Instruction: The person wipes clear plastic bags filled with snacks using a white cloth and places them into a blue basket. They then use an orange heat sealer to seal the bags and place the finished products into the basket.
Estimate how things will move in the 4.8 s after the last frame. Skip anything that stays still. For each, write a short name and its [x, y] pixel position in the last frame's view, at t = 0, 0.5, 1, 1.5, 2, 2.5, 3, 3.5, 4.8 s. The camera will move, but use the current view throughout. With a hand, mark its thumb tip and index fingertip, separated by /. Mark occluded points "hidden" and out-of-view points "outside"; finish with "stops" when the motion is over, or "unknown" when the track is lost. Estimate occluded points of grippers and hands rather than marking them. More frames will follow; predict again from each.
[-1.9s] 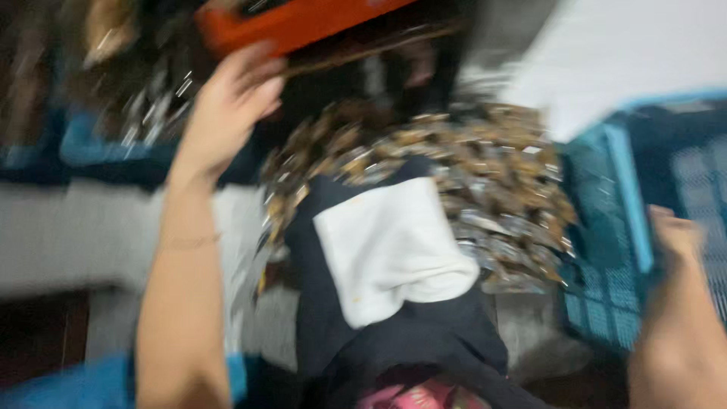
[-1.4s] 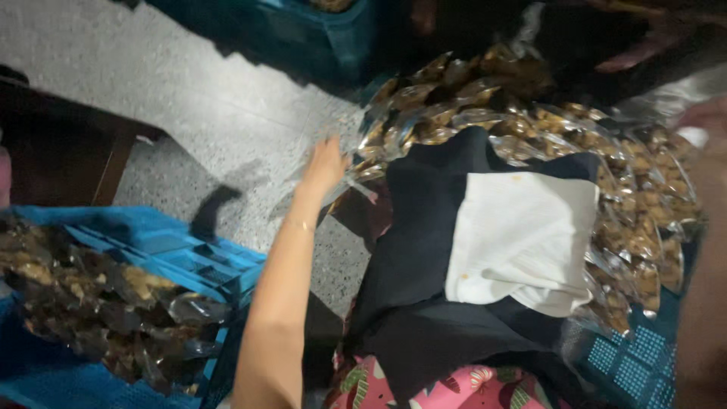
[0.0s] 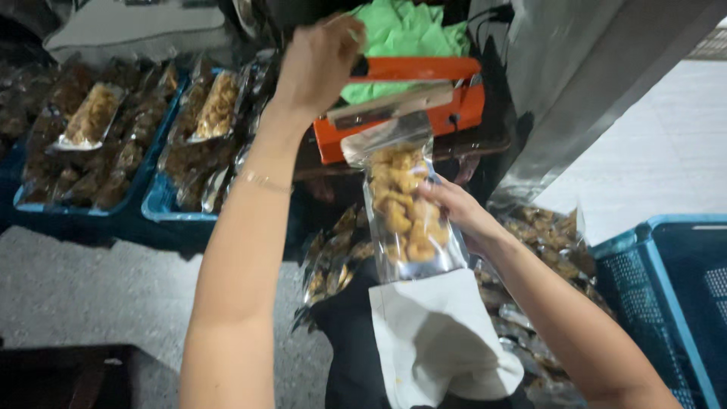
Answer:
clear bag of golden snacks: [404, 202] [391, 168] [393, 157] [395, 156] [395, 153] [396, 152] [396, 151] [396, 150] [517, 258]
orange heat sealer's press arm: [398, 69] [404, 85] [405, 86] [410, 83] [411, 81] [410, 80] [410, 78] [410, 76] [412, 66]
left hand: [354, 40]/[358, 32] [352, 33]/[341, 37] [350, 46]/[340, 52] [351, 43]/[345, 55] [351, 40]/[346, 53] [350, 40]/[344, 53] [348, 38]/[344, 50] [348, 37]/[345, 51] [487, 213]/[481, 198]
right hand: [424, 188]/[408, 181] [407, 145]/[390, 155] [408, 128]/[390, 140] [412, 126]/[394, 140] [413, 122]/[393, 134] [413, 123]/[397, 137] [412, 122]/[396, 137] [413, 122]/[397, 135] [537, 267]/[530, 232]

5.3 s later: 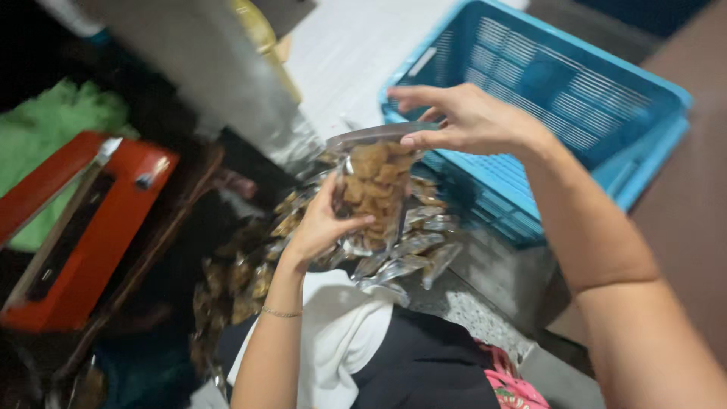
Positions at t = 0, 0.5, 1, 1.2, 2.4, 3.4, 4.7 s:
clear bag of golden snacks: [373, 191] [495, 125] [468, 170] [469, 178] hidden hidden hidden
clear bag of golden snacks: hidden hidden hidden hidden [262, 367] [155, 350] [115, 254]
orange heat sealer's press arm: [28, 195] [28, 195] [28, 195] [28, 195] [28, 195] [28, 195] [85, 181]
left hand: [375, 220]/[361, 173] [269, 205]/[246, 176] [200, 219]/[174, 199] [244, 196]/[223, 172] [268, 397]/[251, 390] [67, 381]/[84, 371] outside
right hand: [409, 147]/[396, 92] [507, 120]/[507, 116] [473, 173]/[475, 162] [469, 186]/[473, 175] [209, 347]/[201, 338] [182, 349]/[166, 325] [101, 229]/[112, 247]

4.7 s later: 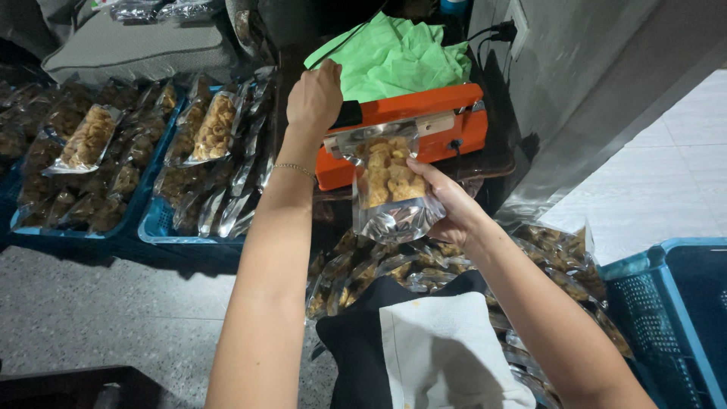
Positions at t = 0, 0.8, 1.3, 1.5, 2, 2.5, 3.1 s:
clear bag of golden snacks: [390, 182] [394, 179] [395, 180] [395, 180] [395, 179] [394, 183] [434, 238]
orange heat sealer's press arm: [398, 106] [406, 103] [405, 104] [404, 104] [405, 103] [402, 102] [397, 88]
left hand: [337, 67]/[331, 75] [340, 70]/[337, 76] [341, 72]/[338, 77] [339, 71]/[337, 75] [340, 70]/[337, 74] [339, 69]/[336, 72] [470, 144]/[457, 130]
right hand: [411, 162]/[388, 173] [419, 156]/[392, 168] [420, 155]/[394, 168] [419, 155]/[394, 168] [419, 155]/[395, 168] [420, 158]/[391, 170] [455, 255]/[450, 208]

